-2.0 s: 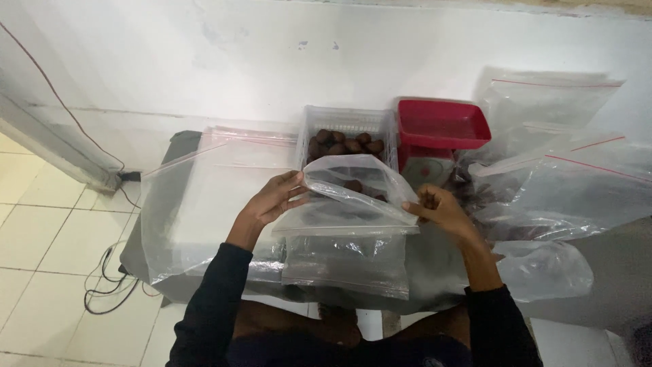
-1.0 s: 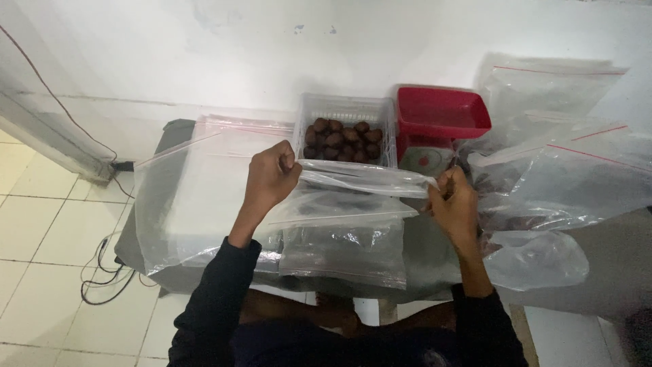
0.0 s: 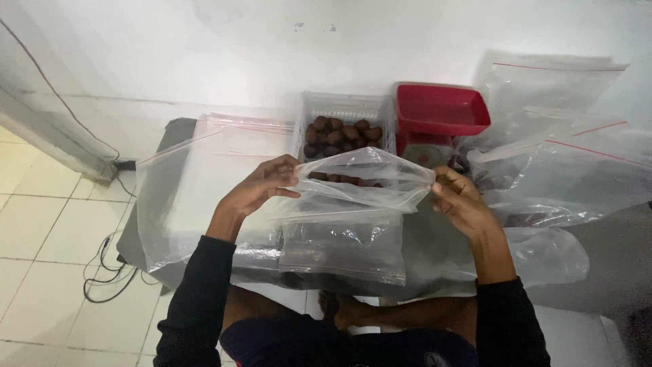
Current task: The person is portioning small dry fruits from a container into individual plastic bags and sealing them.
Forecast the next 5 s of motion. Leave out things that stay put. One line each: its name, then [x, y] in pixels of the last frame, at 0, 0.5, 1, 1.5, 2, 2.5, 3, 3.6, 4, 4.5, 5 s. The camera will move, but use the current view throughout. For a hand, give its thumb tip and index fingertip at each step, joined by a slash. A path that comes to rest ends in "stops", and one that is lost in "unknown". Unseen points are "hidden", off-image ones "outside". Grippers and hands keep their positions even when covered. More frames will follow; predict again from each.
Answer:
clear zip bag with red stripe containing fruits: [362, 180] [360, 181] [365, 179] [367, 191] [362, 193] [365, 169] [365, 174] [366, 182] [366, 179] [370, 166] [375, 180]
left hand: [298, 178]/[300, 171] [306, 175]/[297, 173] [290, 163]/[286, 159] [297, 179]/[295, 174] [288, 195]/[289, 187] [305, 166]/[298, 164] [290, 167]/[286, 163] [276, 164]/[277, 157] [292, 156]/[299, 152] [294, 149]/[299, 146] [317, 163]/[322, 162]
right hand: [432, 185]/[428, 177] [424, 180]/[435, 179] [444, 184]/[450, 186] [444, 193]/[442, 188] [443, 207]/[440, 198] [436, 179]/[447, 181] [448, 178]/[456, 183] [466, 189]/[467, 176] [455, 182]/[452, 176] [464, 161]/[461, 162] [398, 195]/[402, 154]

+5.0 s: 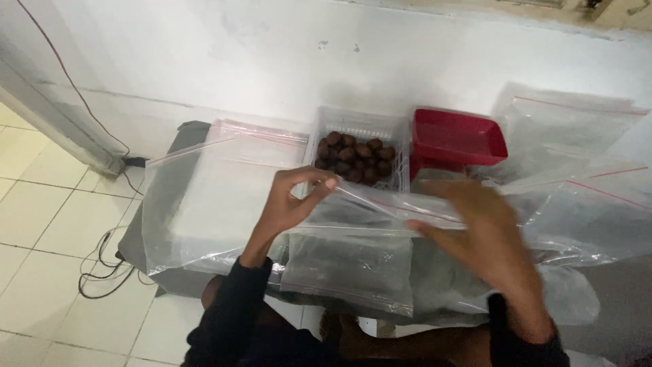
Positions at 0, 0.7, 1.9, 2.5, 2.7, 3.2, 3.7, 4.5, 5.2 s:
clear zip bag with red stripe containing fruits: [392, 208] [419, 208] [417, 217] [412, 217] [410, 218] [412, 216] [414, 215] [418, 220] [411, 218]
left hand: [334, 185]/[339, 184] [337, 200]/[339, 194] [335, 209]/[340, 205] [334, 207]/[339, 204] [330, 204]/[337, 202] [324, 196]/[327, 194] [326, 196]/[328, 194] [331, 197]/[333, 195] [316, 214]/[326, 209]
right hand: [415, 226]/[422, 184] [363, 211]/[360, 205] [348, 212]/[348, 214] [345, 213]/[345, 214] [341, 209]/[343, 208] [349, 207]/[348, 203] [350, 207]/[355, 211] [345, 199]/[345, 198] [351, 211]/[356, 221]

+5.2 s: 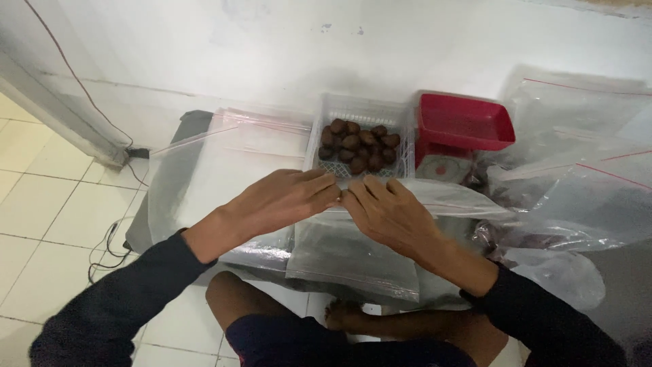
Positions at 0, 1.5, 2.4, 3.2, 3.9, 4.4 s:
clear zip bag with red stripe containing fruits: [418, 199] [400, 201] [396, 203] [388, 205] stops
left hand: [321, 197]/[331, 192] [309, 221]/[304, 228] [313, 226]/[312, 233] [311, 220]/[309, 225] [334, 211]/[331, 222] [334, 224]/[330, 233]
right hand: [357, 193]/[362, 203] [367, 213]/[369, 223] [366, 225]/[374, 230] [383, 215]/[386, 223] [383, 205]/[386, 217] [383, 218]/[393, 228]

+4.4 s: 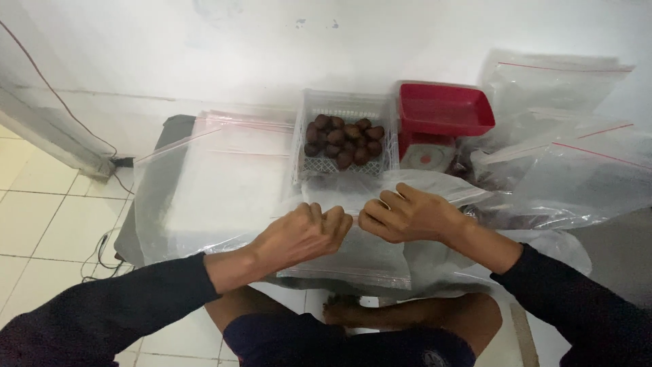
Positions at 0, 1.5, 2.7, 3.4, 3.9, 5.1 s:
left hand: [324, 219]/[319, 228] [310, 217]/[305, 227] [313, 218]/[308, 228] [303, 222]/[295, 234] [291, 213]/[285, 232] [293, 211]/[269, 226]
right hand: [370, 209]/[381, 219] [406, 209]/[415, 216] [403, 225]/[417, 221] [421, 217]/[435, 218] [455, 201]/[459, 207] [463, 216]/[476, 220]

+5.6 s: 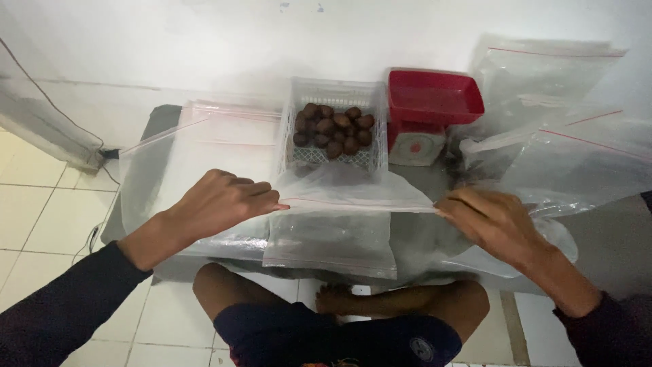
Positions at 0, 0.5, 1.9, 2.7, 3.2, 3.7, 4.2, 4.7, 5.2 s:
left hand: [282, 205]/[252, 204] [277, 191]/[255, 194] [277, 192]/[254, 195] [279, 193]/[259, 194] [279, 197]/[263, 197] [278, 201]/[262, 196] [280, 199]/[261, 197] [293, 197]/[270, 196] [291, 197]/[269, 194]
right hand: [440, 209]/[444, 206] [436, 220]/[429, 215] [432, 200]/[432, 198] [424, 210]/[423, 204] [414, 215]/[413, 214] [420, 206]/[418, 209] [408, 213]/[415, 200] [383, 204]/[379, 205] [372, 202]/[374, 204]

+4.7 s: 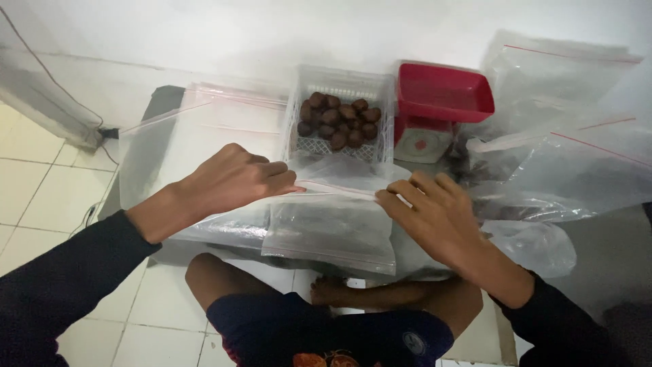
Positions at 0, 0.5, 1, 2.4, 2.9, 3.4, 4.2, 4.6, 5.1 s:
left hand: [296, 187]/[273, 184] [295, 187]/[272, 182] [301, 189]/[279, 184] [294, 198]/[273, 195] [291, 199]/[270, 197] [288, 201]/[268, 197] [279, 195]/[261, 191] [279, 194]/[253, 190] [279, 191]/[254, 189]
right hand: [388, 200]/[383, 201] [377, 197]/[379, 200] [365, 196]/[367, 194] [356, 195]/[362, 201] [372, 203]/[375, 205] [388, 207]/[389, 206] [415, 202]/[425, 209] [418, 198]/[430, 202] [433, 195]/[438, 193]

